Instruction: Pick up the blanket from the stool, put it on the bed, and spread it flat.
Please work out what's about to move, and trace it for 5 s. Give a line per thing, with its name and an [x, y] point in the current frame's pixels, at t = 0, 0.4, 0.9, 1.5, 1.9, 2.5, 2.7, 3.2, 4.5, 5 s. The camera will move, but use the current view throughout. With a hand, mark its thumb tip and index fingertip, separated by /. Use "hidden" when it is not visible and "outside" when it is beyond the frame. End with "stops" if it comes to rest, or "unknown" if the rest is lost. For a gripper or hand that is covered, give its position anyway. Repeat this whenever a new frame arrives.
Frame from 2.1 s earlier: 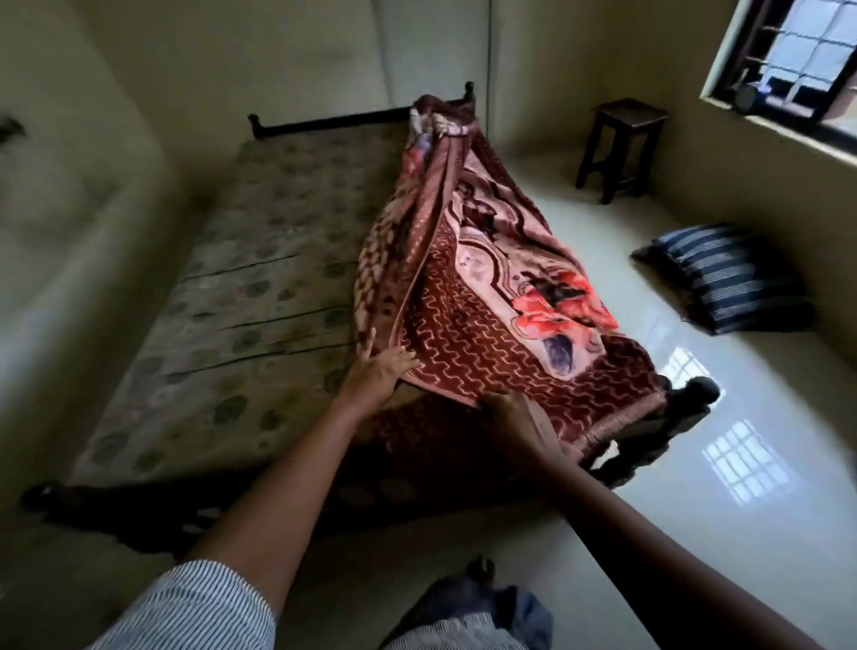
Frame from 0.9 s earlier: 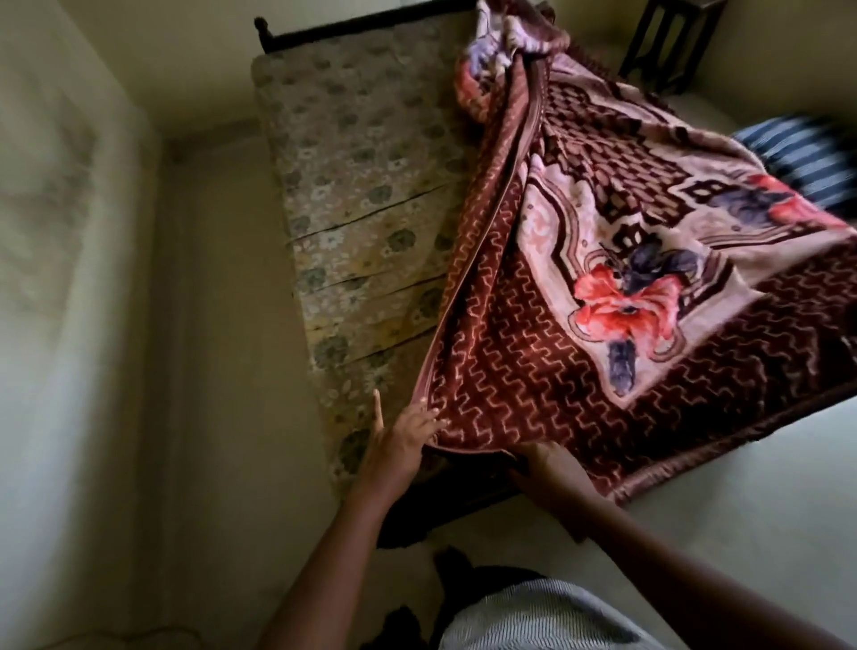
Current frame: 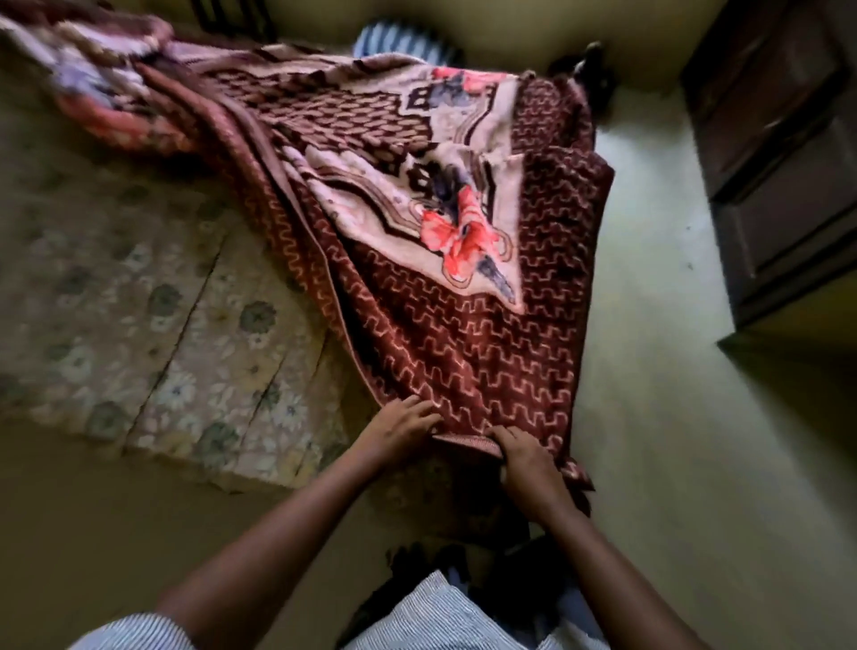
maroon and pink floral blanket: [382, 194] [341, 215] [219, 327] [237, 416] [188, 403] [113, 350] [56, 329] outside outside outside
left hand: [431, 434]/[433, 423] [324, 417]/[334, 403] outside outside outside [54, 542]/[67, 525] outside outside outside outside
right hand: [505, 453]/[484, 423] [458, 490]/[449, 457] outside outside outside outside outside/[90, 598] outside outside outside

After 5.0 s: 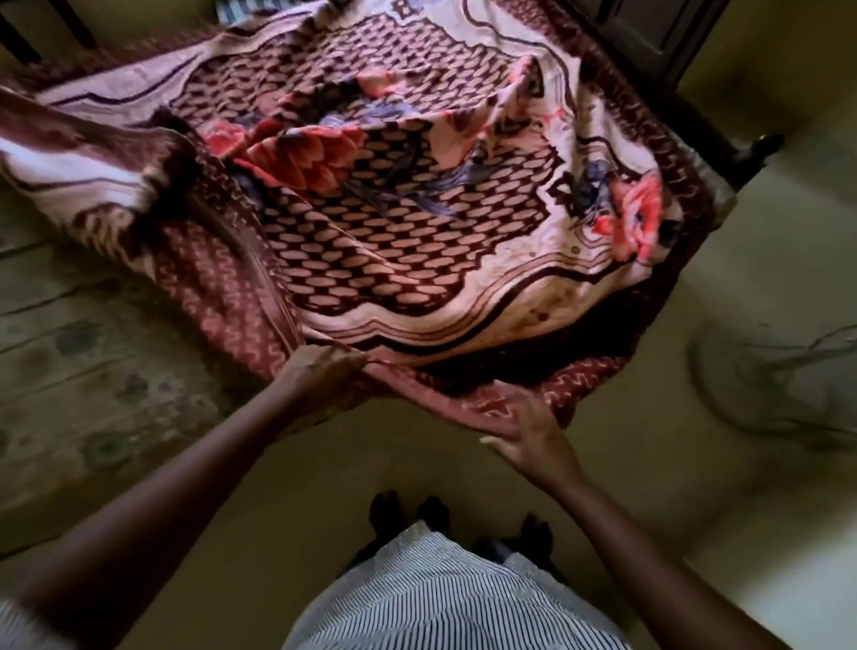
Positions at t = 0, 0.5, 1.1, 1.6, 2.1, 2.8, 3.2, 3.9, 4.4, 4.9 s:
maroon and pink floral blanket: [388, 181] [333, 203] [371, 286] [371, 186] [371, 186] [114, 116] [123, 157] [171, 169] [141, 154] [78, 218]
left hand: [364, 378]/[358, 374] [271, 466]/[277, 460] [332, 644]/[336, 612] [208, 528]/[200, 502] [41, 311]/[43, 313] outside outside [94, 293]/[99, 285] [86, 255]/[106, 256] outside
right hand: [468, 447]/[477, 392] [373, 432]/[366, 433] [424, 568]/[416, 562] [327, 453]/[324, 435] [137, 230]/[147, 243] outside [8, 270]/outside [177, 297]/[198, 278] [95, 270]/[94, 257] [85, 391]/[77, 364]

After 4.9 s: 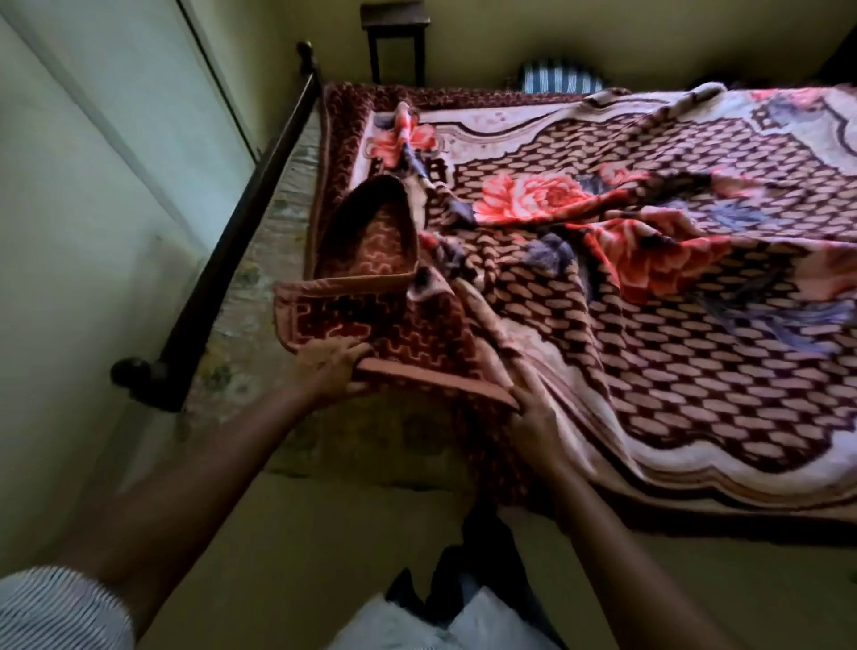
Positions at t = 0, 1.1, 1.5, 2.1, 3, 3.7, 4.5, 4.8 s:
maroon and pink floral blanket: [589, 261] [502, 399] [431, 303] [357, 304] [312, 282] [270, 255] [351, 193] [308, 130]
left hand: [368, 384]/[368, 354] outside [277, 512]/[249, 494] [247, 455]/[248, 455] [91, 444]/[85, 437] [4, 356]/[21, 339] [172, 257]/[197, 245] [190, 304]/[231, 283]
right hand: [507, 409]/[498, 378] outside/[373, 645] [321, 482]/[309, 479] [266, 410]/[266, 410] [196, 386]/[188, 385] [171, 345]/[180, 345] [238, 318]/[254, 326] [189, 292]/[214, 306]

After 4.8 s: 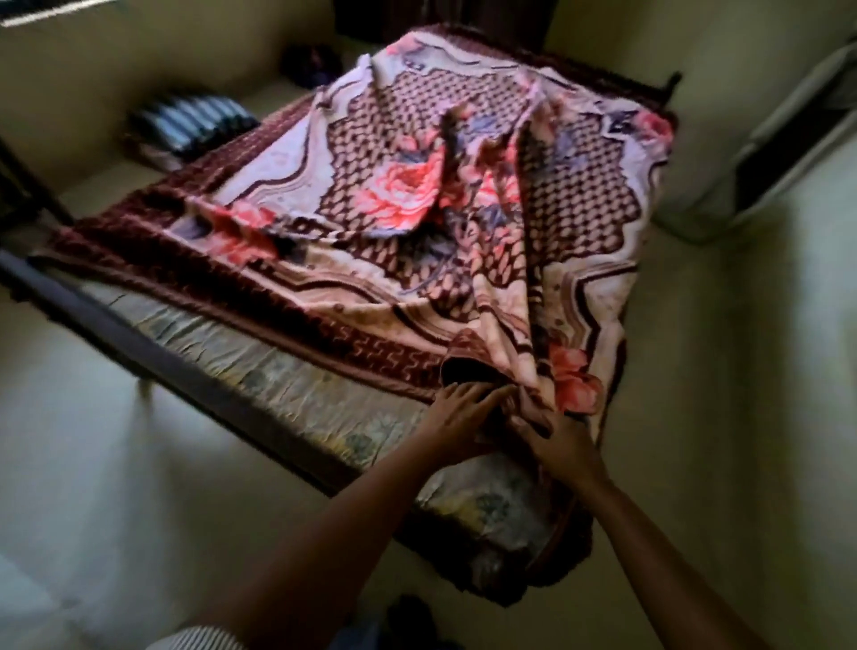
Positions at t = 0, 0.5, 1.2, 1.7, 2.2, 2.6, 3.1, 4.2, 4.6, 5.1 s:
maroon and pink floral blanket: [442, 208] [450, 190] [460, 199] [388, 176] [322, 166] [261, 128] [260, 124] [118, 73] [110, 68] [40, 43]
left hand: [495, 439]/[506, 380] [448, 402]/[471, 387] [392, 347]/[407, 333] [292, 346]/[315, 326] [238, 280]/[258, 272] [190, 247]/[210, 228] [130, 204]/[151, 197] outside outside/[40, 152] outside
right hand: [512, 417]/[516, 410] [540, 457]/[547, 432] [525, 441]/[529, 399] [318, 375]/[330, 338] [325, 360]/[338, 342] [214, 255]/[219, 233] [231, 270]/[250, 239] [23, 186]/[35, 160] [15, 179]/[42, 168] outside

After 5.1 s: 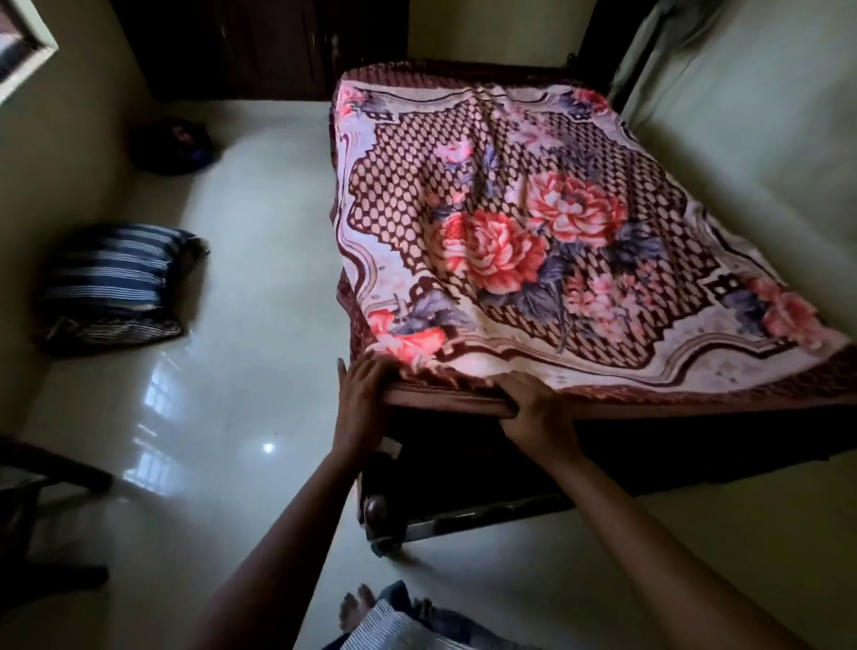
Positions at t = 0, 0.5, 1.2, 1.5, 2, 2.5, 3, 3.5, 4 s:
maroon and pink floral blanket: [542, 241] [527, 255] [472, 262] [443, 253] [456, 232] [473, 262] [437, 262] [400, 337] [408, 408]
left hand: [395, 394]/[408, 370] [338, 472]/[370, 447] [311, 478]/[323, 454] [262, 416]/[273, 401] [324, 298]/[329, 310] [355, 299]/[354, 301] [319, 337]/[324, 340] [261, 441]/[265, 445] [276, 484]/[284, 490]
right hand: [503, 405]/[487, 382] [437, 466]/[405, 448] [414, 467]/[414, 461] [360, 453]/[363, 447] [376, 332]/[381, 330] [388, 335]/[409, 339] [347, 396]/[360, 397] [313, 507]/[329, 519] [354, 525]/[364, 543]

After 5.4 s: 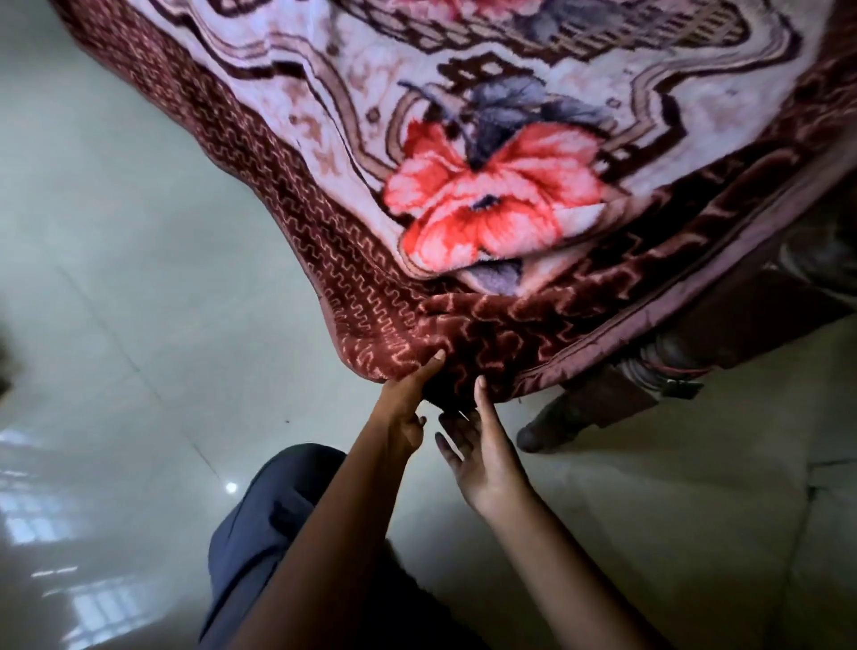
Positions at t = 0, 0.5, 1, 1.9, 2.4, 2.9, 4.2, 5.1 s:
maroon and pink floral blanket: [482, 147] [483, 115] [473, 151] [469, 163] [458, 162] [468, 161] [481, 107] [484, 82]
left hand: [445, 357]/[437, 367] [414, 399]/[419, 435] [439, 407]/[441, 401] [412, 380]/[424, 412] [428, 368]/[424, 357] [443, 356]/[426, 378] [477, 373]/[456, 340] [468, 344]/[434, 304]
right hand: [481, 378]/[449, 387] [502, 413]/[488, 408] [503, 465]/[505, 437] [461, 406]/[456, 398] [480, 408]/[471, 415] [468, 369]/[479, 368] [574, 288]/[558, 279] [593, 273]/[589, 256]

